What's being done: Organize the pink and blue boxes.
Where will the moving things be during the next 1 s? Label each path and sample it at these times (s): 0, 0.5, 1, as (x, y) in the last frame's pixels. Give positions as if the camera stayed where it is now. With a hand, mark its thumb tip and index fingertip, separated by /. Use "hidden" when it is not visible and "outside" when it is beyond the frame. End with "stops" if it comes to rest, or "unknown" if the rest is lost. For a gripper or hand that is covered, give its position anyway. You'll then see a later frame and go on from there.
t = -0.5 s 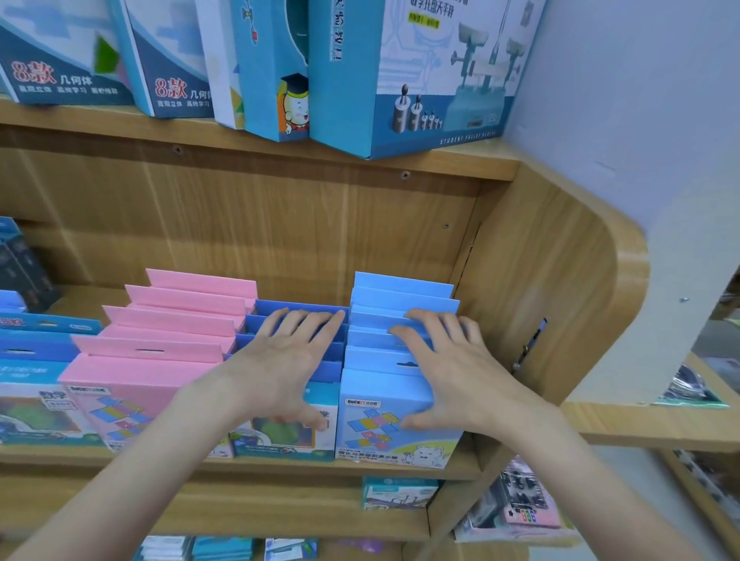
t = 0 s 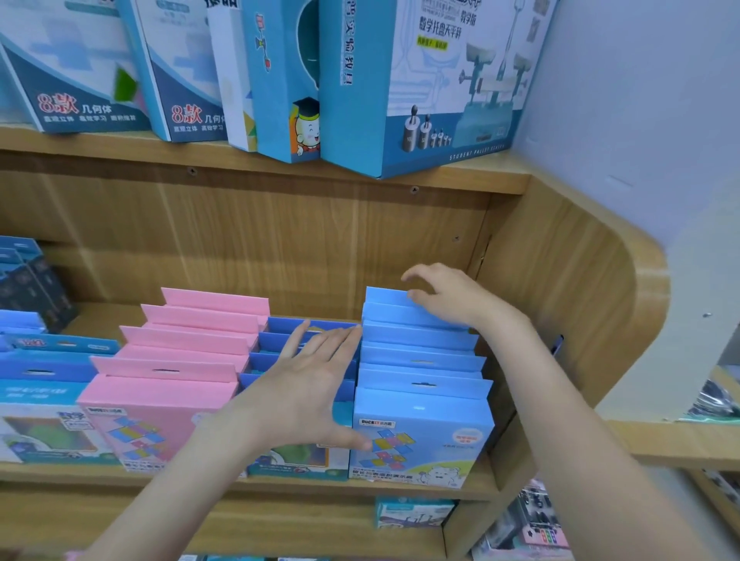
left hand: (386, 458)/(363, 311) (383, 433)/(359, 307) (373, 430)/(357, 307)
right hand: (405, 291)/(398, 281) (425, 294)/(396, 298) (409, 296)/(398, 291)

